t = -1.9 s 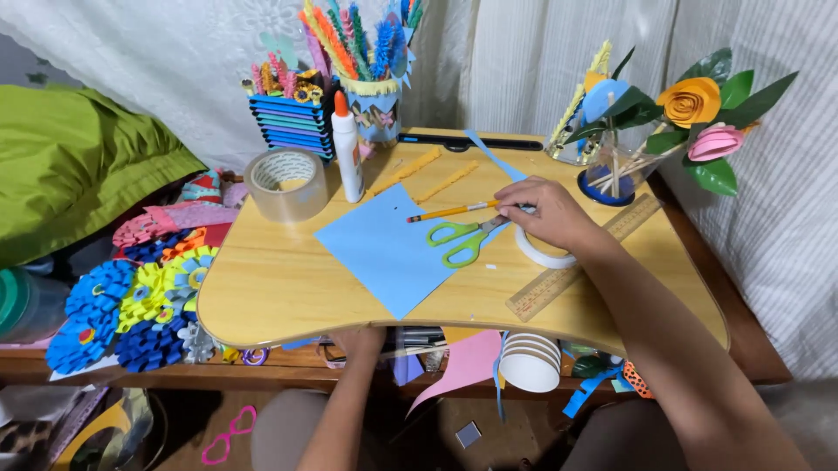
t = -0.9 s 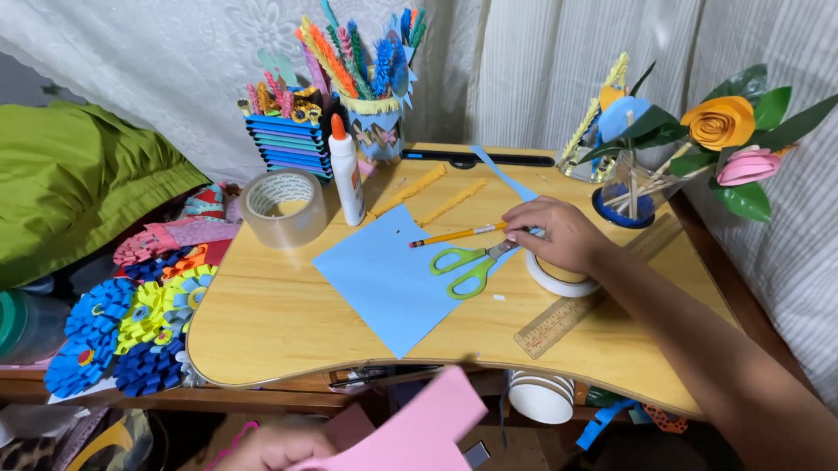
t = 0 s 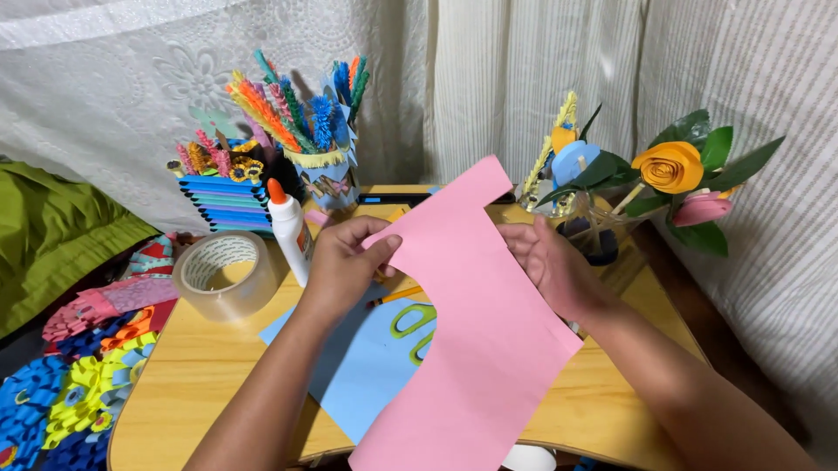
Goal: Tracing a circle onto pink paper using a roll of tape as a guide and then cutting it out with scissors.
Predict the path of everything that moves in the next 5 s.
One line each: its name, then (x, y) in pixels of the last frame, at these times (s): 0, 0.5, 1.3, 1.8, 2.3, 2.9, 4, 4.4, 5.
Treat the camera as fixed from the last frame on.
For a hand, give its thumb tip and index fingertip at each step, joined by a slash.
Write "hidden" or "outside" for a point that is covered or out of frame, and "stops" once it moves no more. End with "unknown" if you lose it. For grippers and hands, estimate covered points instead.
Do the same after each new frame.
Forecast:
pink paper sheet with cutouts: (471, 321) (466, 302) (469, 319) (486, 291) (479, 298) (472, 313) (437, 297) (424, 279) (430, 292)
thin white tape roll: (532, 327) (532, 327) (532, 327) (532, 327) (532, 327) (532, 327) (532, 327) (532, 327) (545, 280)
left hand: (396, 240)/(399, 233) (370, 233)/(375, 223) (396, 250)/(401, 234) (421, 301)/(427, 278) (421, 342)/(427, 332) (425, 287)/(424, 290) (426, 260)/(409, 295) (418, 231)/(395, 264) (400, 254)/(398, 286)
right hand: (549, 213)/(489, 229) (615, 193)/(509, 203) (493, 271)/(495, 279) (529, 227)/(532, 238) (515, 237)/(516, 244) (499, 283)/(509, 283) (494, 262)/(492, 248) (512, 301)/(508, 232) (546, 317)/(517, 254)

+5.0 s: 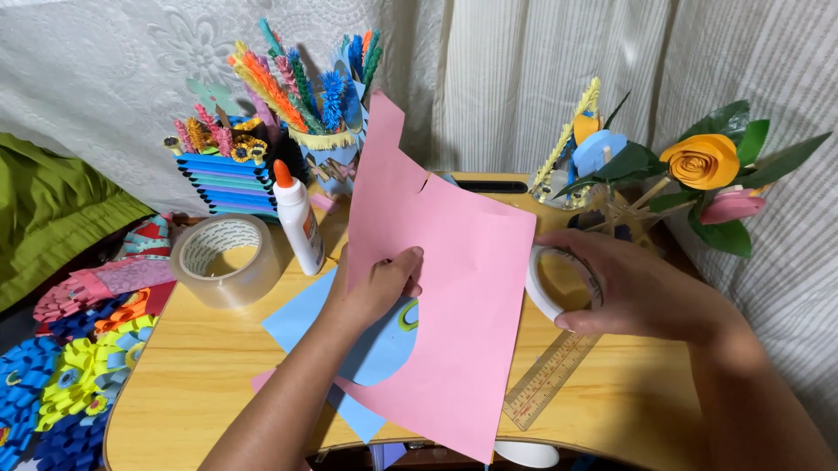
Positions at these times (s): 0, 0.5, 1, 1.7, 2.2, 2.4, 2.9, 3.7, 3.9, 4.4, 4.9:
pink paper sheet with cutouts: (445, 294) (453, 301) (476, 338) (472, 345) stops
thin white tape roll: (563, 283) (539, 294) (522, 313) (521, 314) (521, 314) (521, 314) (521, 314) (521, 314) (520, 313) (498, 307) (498, 309)
yellow pencil: hidden hidden hidden hidden (416, 283) (402, 280) (392, 260) (363, 218) (365, 222) (370, 219) (382, 230)
left hand: (411, 251)/(409, 284) (423, 265)/(425, 291) (437, 301)/(470, 275) (451, 336)/(448, 303) (415, 324)/(404, 301) (395, 293)/(388, 278) (381, 270)/(377, 267) (318, 196)/(317, 199) (325, 195)/(331, 201) (328, 195)/(337, 199) (334, 197)/(340, 207)
right hand: (563, 321)/(533, 254) (551, 341)/(511, 258) (542, 349)/(489, 279) (542, 290)/(519, 248) (558, 274)/(535, 253) (555, 277)/(539, 255) (546, 276)/(536, 252) (537, 313)/(521, 260) (548, 368)/(501, 270) (517, 355)/(478, 262) (542, 273)/(529, 244)

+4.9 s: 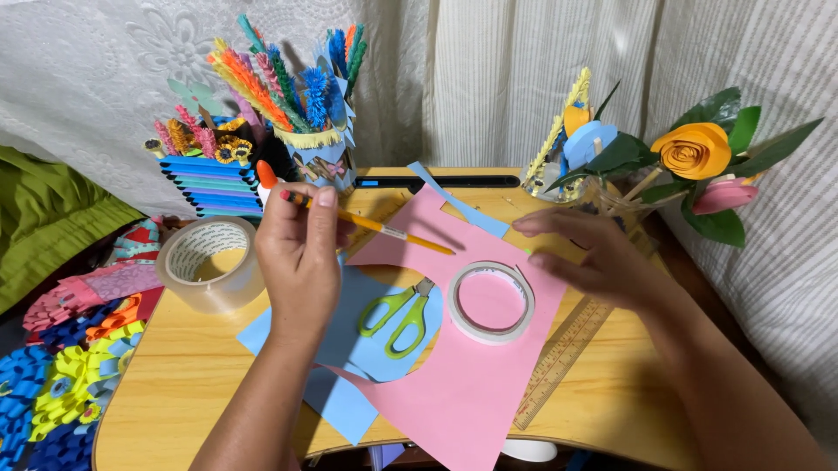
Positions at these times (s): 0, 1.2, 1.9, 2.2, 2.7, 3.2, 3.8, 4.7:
thin white tape roll: (491, 302) (499, 303) (498, 302) (498, 302) (501, 303) (514, 304) (515, 303) (521, 313)
yellow pencil: (371, 225) (378, 238) (378, 255) (387, 269) (409, 307) (413, 305) stops
left hand: (321, 194)/(329, 203) (324, 194)/(339, 209) (318, 193)/(333, 213) (342, 195)/(351, 222) (380, 215)/(385, 243) stops
right hand: (534, 265)/(520, 236) (519, 341)/(480, 252) (546, 254)/(523, 234) (537, 269)/(520, 264) (528, 283)/(513, 255) (536, 281)/(512, 254) (537, 278)/(518, 262) (550, 253)/(533, 246)

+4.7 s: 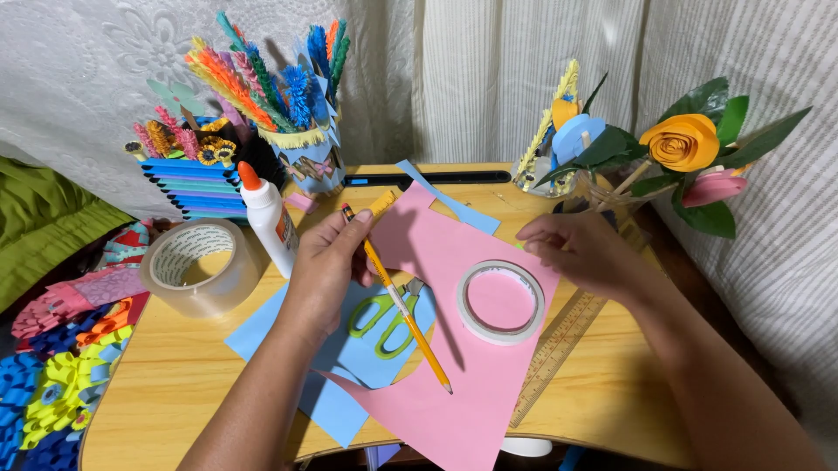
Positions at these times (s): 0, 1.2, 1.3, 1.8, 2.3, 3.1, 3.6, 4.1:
pink paper sheet with cutouts: (453, 338) (421, 337) stops
thin white tape roll: (500, 301) (500, 301) (500, 301) (488, 325) stops
yellow pencil: (399, 300) (391, 299) (387, 284) (381, 278) (383, 273) (374, 237) (377, 252) (382, 256)
left hand: (367, 215)/(373, 240) (355, 208)/(362, 235) (343, 204)/(351, 229) (334, 201)/(334, 230) (327, 199)/(328, 229) (308, 199)/(332, 216) (315, 200)/(335, 223) (321, 204)/(344, 226)
right hand: (539, 249)/(523, 242) (513, 268)/(486, 255) (508, 264)/(485, 248) (504, 390)/(448, 303) (494, 391)/(450, 297) (499, 316)/(462, 303) (526, 286)/(495, 285) (520, 283)/(490, 277)

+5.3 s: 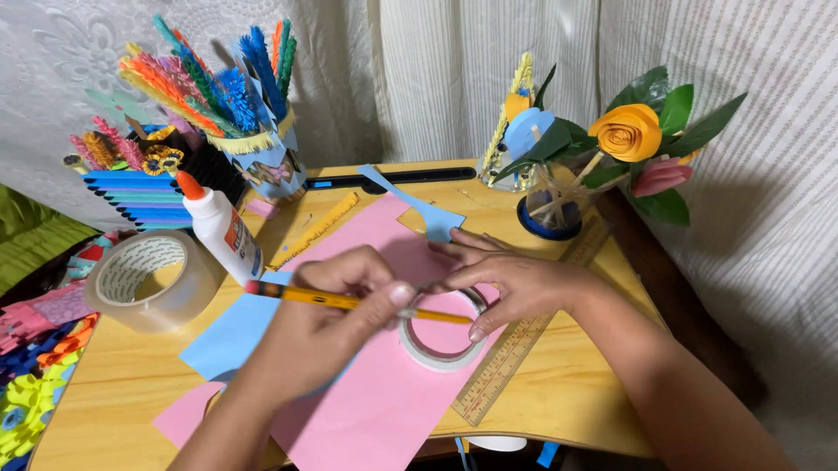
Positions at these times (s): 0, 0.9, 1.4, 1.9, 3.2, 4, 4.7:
yellow pencil: (360, 305) (490, 406) (354, 386) (350, 385) (353, 382) (390, 439) (445, 445)
left hand: (409, 291)/(395, 306) (480, 440)/(485, 426) (404, 391)/(365, 360) (401, 392)/(360, 354) (401, 380)/(360, 358) (439, 409)/(443, 404) (466, 402)/(466, 398)
right hand: (474, 340)/(430, 290) (470, 338)/(423, 290) (466, 327)/(422, 291) (469, 324)/(424, 291) (475, 349)/(424, 293) (479, 350)/(427, 293) (482, 341)/(426, 294)

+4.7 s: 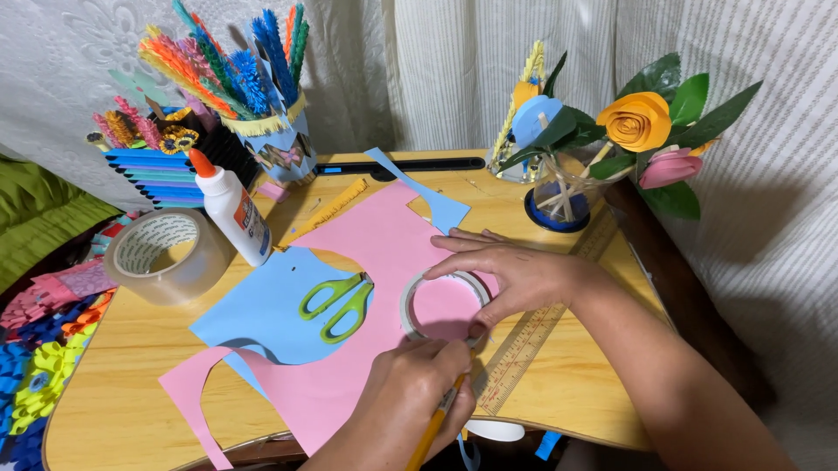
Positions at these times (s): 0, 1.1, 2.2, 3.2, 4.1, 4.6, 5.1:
thin white tape roll: (445, 307) (449, 312) (437, 310) (464, 298) (476, 321) hidden hidden
yellow pencil: (436, 421) (355, 305) (408, 200) (492, 194) (550, 242) (539, 248) (532, 261)
left hand: (459, 382)/(459, 378) (393, 340)/(393, 341) (414, 267)/(403, 263) (442, 248)/(446, 249) (526, 309)/(511, 302) (510, 321)/(503, 317) (516, 327)/(504, 322)
right hand: (481, 327)/(427, 278) (478, 334)/(429, 277) (469, 348)/(417, 298) (394, 429)/(402, 303) (380, 416)/(411, 321) (361, 403)/(406, 326) (347, 374)/(382, 321)

